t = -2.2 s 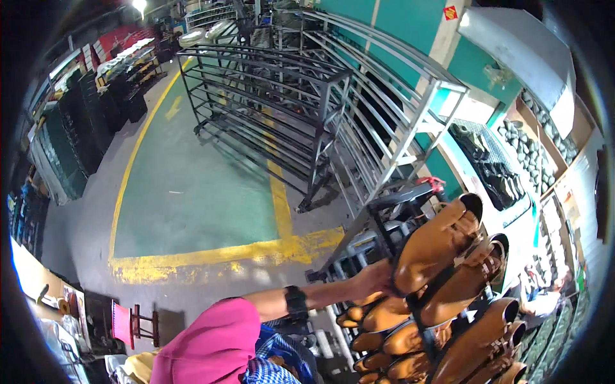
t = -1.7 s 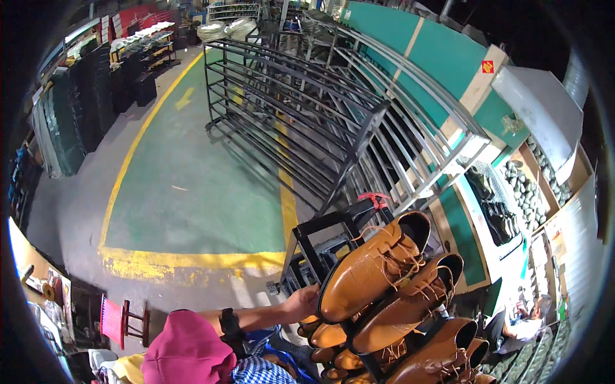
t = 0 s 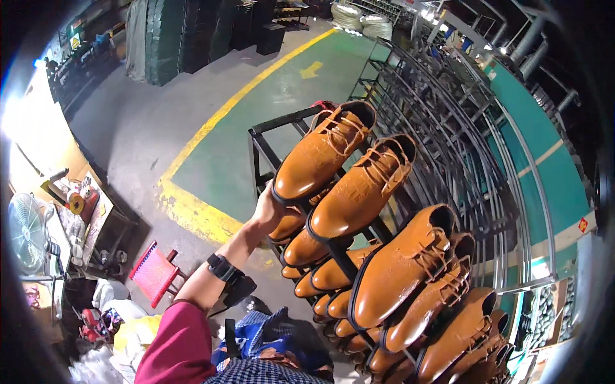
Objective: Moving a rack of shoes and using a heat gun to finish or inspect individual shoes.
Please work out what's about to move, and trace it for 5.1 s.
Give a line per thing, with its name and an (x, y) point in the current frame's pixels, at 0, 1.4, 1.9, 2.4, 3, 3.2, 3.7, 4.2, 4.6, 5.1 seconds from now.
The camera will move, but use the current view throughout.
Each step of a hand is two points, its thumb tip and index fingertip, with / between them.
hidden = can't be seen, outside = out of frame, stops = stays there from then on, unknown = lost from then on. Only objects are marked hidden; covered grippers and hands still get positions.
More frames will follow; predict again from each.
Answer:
black metal rack of tan shoes: (370, 264) (275, 194) (287, 171) (277, 167) (270, 166) (273, 168) (277, 169) (280, 179) (279, 192) (279, 192)
tan leather lace-up shoe: hidden hidden (284, 191) (267, 187) (244, 178) (246, 179) (247, 172) (263, 186) (258, 171) (258, 171)
tan leather lace-up shoe: hidden hidden (314, 218) (299, 211) (271, 198) (271, 199) (267, 195) (290, 215) (277, 200) (277, 200)
tan leather lace-up shoe: hidden hidden (347, 223) (331, 219) (303, 205) (304, 205) (297, 206) (318, 227) (310, 217) (310, 217)
left hand: (296, 201)/(291, 177) (144, 104)/(152, 102) (157, 223)/(159, 222) (151, 216)/(156, 216) (178, 114)/(193, 115) (187, 110)/(200, 115) (193, 98)/(205, 106) (168, 247)/(173, 253) (186, 290)/(184, 298) (171, 326)/(170, 337)
right hand: (426, 349)/(418, 341) (367, 268)/(356, 266) (377, 202)/(367, 193) (365, 199)/(355, 188) (365, 218)/(339, 200) (359, 216)/(339, 206) (369, 227)/(349, 200) (366, 234)/(334, 215) (226, 271)/(230, 267) (197, 314)/(199, 318)

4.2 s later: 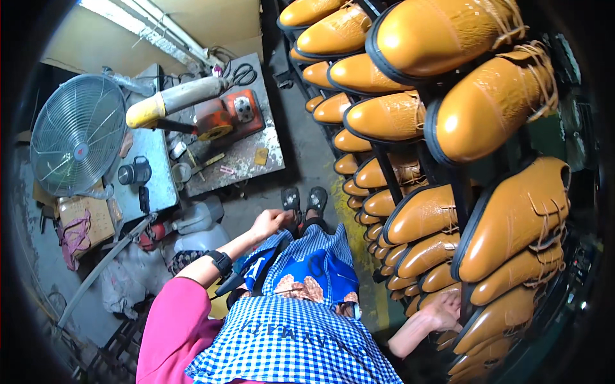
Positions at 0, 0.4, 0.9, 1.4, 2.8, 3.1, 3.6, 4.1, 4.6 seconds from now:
black metal rack of tan shoes: (432, 173) (425, 187) stops
left hand: (287, 215)/(289, 217) (286, 255)/(279, 255) (254, 274)/(247, 282) (239, 240)/(238, 243) (223, 199)/(222, 193) (231, 196)/(231, 189) (240, 196)/(243, 193) (244, 201)/(247, 199) (253, 202)/(256, 200)
right hand: (464, 330)/(461, 298) (339, 264)/(343, 255) (288, 286)/(287, 289) (321, 238)/(326, 238) unknown

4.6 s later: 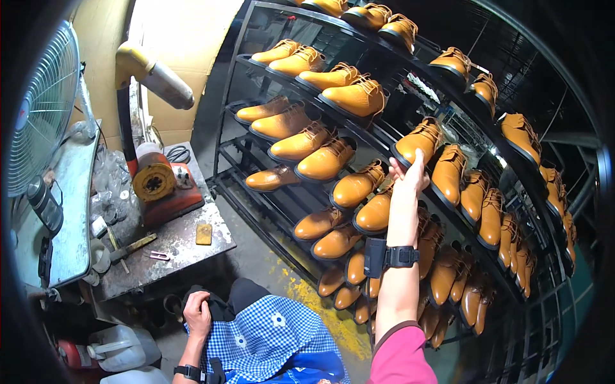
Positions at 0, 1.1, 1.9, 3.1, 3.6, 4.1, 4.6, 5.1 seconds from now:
tan leather lace-up shoe: (418, 144) (244, 179) (212, 138) (208, 139) (207, 133) (244, 195) (301, 195) (272, 255)
left hand: (204, 302)/(208, 297) (213, 301)/(215, 296) (212, 299)/(216, 293) (211, 298)/(215, 293) (211, 299)/(214, 294) (212, 299)/(215, 294) (209, 299)/(213, 295) (227, 254)/(224, 240)
right hand: (426, 151)/(420, 164) (262, 210)/(280, 194) (226, 155)/(235, 145) (225, 142)/(218, 150) (226, 142)/(214, 148) (280, 220)/(274, 210) (325, 258)/(351, 236) (332, 294)/(337, 272)

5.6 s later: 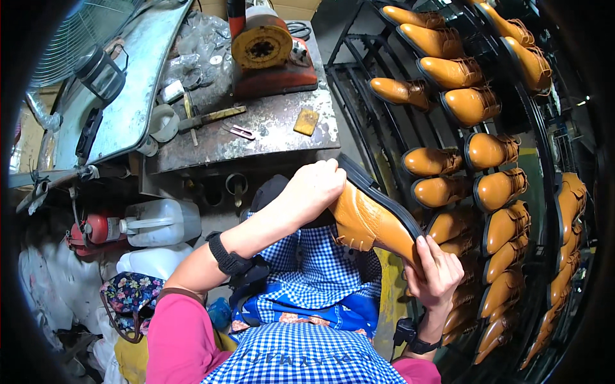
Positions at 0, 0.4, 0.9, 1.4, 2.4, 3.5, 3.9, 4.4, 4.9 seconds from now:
tan leather lace-up shoe: (373, 216) (369, 210) (478, 192) (560, 141) stops
tan leather lace-up shoe: (570, 204) (570, 204) (570, 204) (570, 204) (523, 212) (349, 33) (341, 10) (345, 39) (364, 78)
left hand: (332, 185)/(334, 178) (334, 153)/(336, 158) (277, 132)/(287, 150) (299, 176)/(292, 185) (302, 183)/(296, 187) (310, 182)/(306, 187) stops
right hand: (411, 261)/(420, 239) (414, 264)/(429, 242) (482, 272)/(500, 253) (566, 167)/(550, 159) (477, 271)/(480, 246) (368, 53)/(345, 46) (354, 20)/(334, 13) (358, 52)/(356, 52) (370, 123)/(405, 103)

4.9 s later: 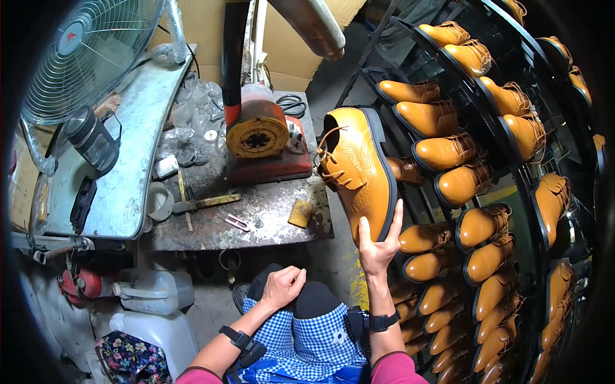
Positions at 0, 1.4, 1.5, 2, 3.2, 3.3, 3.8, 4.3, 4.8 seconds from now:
tan leather lace-up shoe: (360, 173) (345, 109) (345, 106) (348, 92) (559, 244) stops
tan leather lace-up shoe: (558, 286) (558, 286) (558, 286) (558, 286) (558, 286) (558, 286) (558, 290) (544, 333) (423, 200)
left hand: (304, 273)/(298, 278) (301, 273)/(296, 278) (301, 273)/(296, 278) (298, 272)/(293, 277) (290, 267)/(287, 276) (290, 267)/(286, 275) (292, 265)/(287, 273) (288, 287)/(306, 268) unknown
right hand: (365, 222)/(401, 200) (360, 128)/(344, 124) (359, 122)/(343, 118) (362, 105)/(343, 102) (551, 314)/(550, 314) (550, 317)/(548, 318) (560, 301)/(545, 296) (501, 369)/(507, 338) (456, 276)/(439, 254)

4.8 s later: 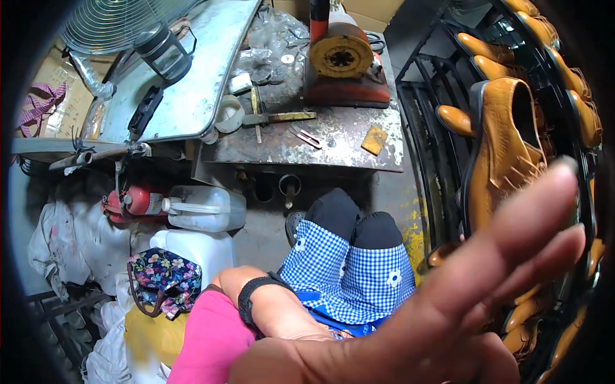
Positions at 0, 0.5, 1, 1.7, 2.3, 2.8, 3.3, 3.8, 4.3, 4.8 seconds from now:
tan leather lace-up shoe: (502, 149) (482, 102) (440, 88) (451, 67) (438, 46) (437, 109) (386, 167) (392, 184) (458, 207) hidden
left hand: outside/(539, 189) (228, 161)/(414, 74) (349, 187)/(356, 189) (356, 201)/(359, 200) (354, 200)/(356, 199) (351, 193)/(355, 190) (369, 174)/(363, 169) (374, 201)/(367, 196) (425, 234)/(423, 196) (419, 249)/(422, 245)
right hand: (516, 241)/(505, 214) (495, 169)/(480, 158) (463, 126)/(457, 119) (465, 95)/(477, 93) (459, 70)/(442, 65) (460, 150)/(451, 141) (413, 233)/(430, 206) (443, 226)/(429, 222) (446, 275)/(490, 254) unknown

